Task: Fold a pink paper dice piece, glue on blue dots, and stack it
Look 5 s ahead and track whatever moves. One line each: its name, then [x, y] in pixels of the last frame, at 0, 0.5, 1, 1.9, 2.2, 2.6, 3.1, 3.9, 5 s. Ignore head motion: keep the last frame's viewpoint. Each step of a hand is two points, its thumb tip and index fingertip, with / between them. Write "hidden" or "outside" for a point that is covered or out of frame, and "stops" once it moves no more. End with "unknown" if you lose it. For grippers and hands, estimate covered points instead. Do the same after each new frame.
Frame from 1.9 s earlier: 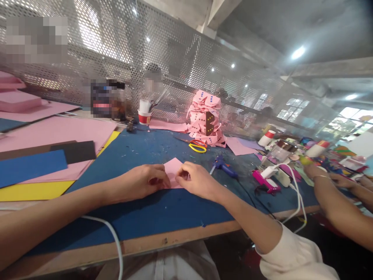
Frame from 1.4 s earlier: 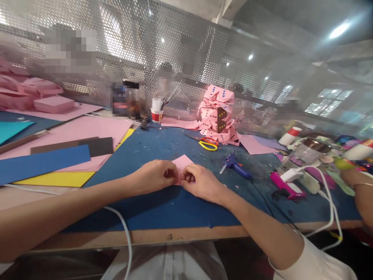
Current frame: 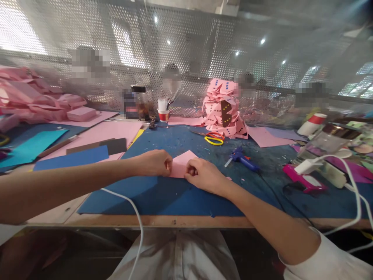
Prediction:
left hand: [167, 173]/[168, 174] [162, 172]/[163, 174] [158, 172]/[160, 174] [154, 172]/[157, 173] [154, 172]/[156, 172] [153, 172]/[155, 172] [151, 171]/[152, 172] [144, 172]/[146, 172] [164, 172]/[166, 176]

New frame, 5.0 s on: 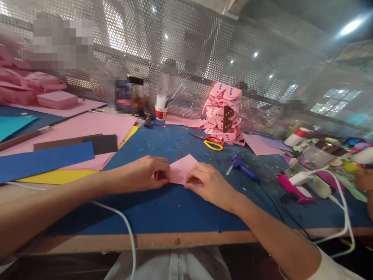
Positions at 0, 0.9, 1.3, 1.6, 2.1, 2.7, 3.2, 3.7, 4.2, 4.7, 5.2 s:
left hand: [164, 179]/[166, 184] [163, 180]/[165, 184] [162, 181]/[165, 183] [161, 180]/[163, 184] [151, 181]/[157, 185] [145, 179]/[151, 184] [142, 177]/[148, 184] [143, 177]/[147, 182] stops
right hand: [186, 186]/[188, 184] [199, 185]/[197, 186] [205, 184]/[202, 187] [209, 185]/[206, 187] [210, 187]/[207, 189] [214, 187]/[214, 189] [214, 184]/[218, 188] [216, 183]/[221, 188] [216, 183]/[222, 187] [222, 182]/[223, 186] [224, 183]/[224, 187]

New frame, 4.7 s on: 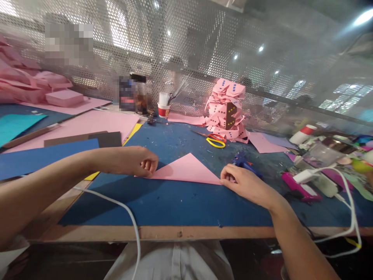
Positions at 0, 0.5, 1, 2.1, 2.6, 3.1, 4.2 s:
left hand: [149, 171]/[148, 176] [148, 172]/[149, 176] [149, 171]/[151, 176] [168, 173]/[163, 176] [170, 174]/[168, 177] [174, 174]/[170, 178] [167, 174]/[165, 177]
right hand: [224, 179]/[225, 183] [226, 179]/[226, 183] [227, 179]/[225, 183] [217, 182]/[221, 187] [217, 180]/[217, 184] stops

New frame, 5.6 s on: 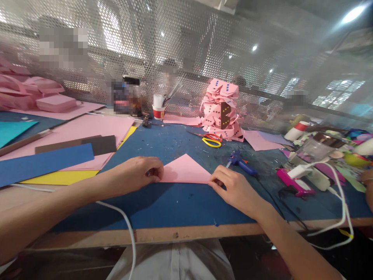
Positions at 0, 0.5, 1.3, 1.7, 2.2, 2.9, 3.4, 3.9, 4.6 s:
left hand: [156, 177]/[158, 180] [149, 177]/[150, 179] [176, 177]/[174, 179] [174, 177]/[175, 179] [172, 178]/[174, 184] [172, 178]/[173, 183] [171, 179]/[172, 183] [171, 178]/[170, 184] [164, 177]/[166, 183]
right hand: [212, 182]/[213, 185] [212, 181]/[213, 185] [210, 180]/[210, 183] [190, 182]/[189, 183] [193, 181]/[193, 184] [195, 180]/[196, 183] [194, 182]/[195, 183] [197, 183]/[196, 184] [208, 184]/[207, 184]

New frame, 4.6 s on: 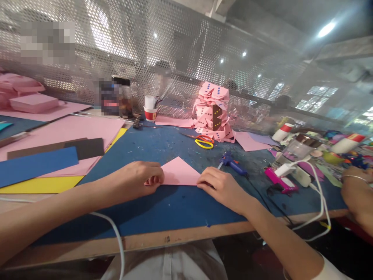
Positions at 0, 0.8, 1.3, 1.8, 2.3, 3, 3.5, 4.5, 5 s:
left hand: [156, 180]/[158, 186] [138, 177]/[143, 184] [136, 174]/[140, 183] [134, 176]/[138, 184] [133, 176]/[136, 183] [133, 177]/[135, 184] [133, 177]/[135, 182] [135, 178]/[138, 181] [139, 180]/[138, 183]
right hand: [200, 185]/[199, 185] [200, 183]/[201, 185] [202, 182]/[202, 185] [205, 181]/[205, 185] [206, 180]/[205, 185] [207, 179]/[208, 184] [209, 179]/[209, 183] [211, 181]/[205, 185] [205, 182]/[205, 185]

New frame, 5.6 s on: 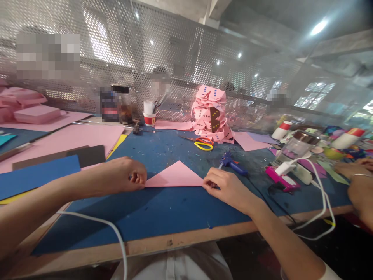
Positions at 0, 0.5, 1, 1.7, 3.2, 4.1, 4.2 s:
right hand: [207, 185]/[206, 188] [207, 185]/[207, 190] [206, 181]/[207, 186] [205, 181]/[207, 185] [209, 189]/[203, 192] [205, 192]/[195, 191] [204, 194]/[196, 194]

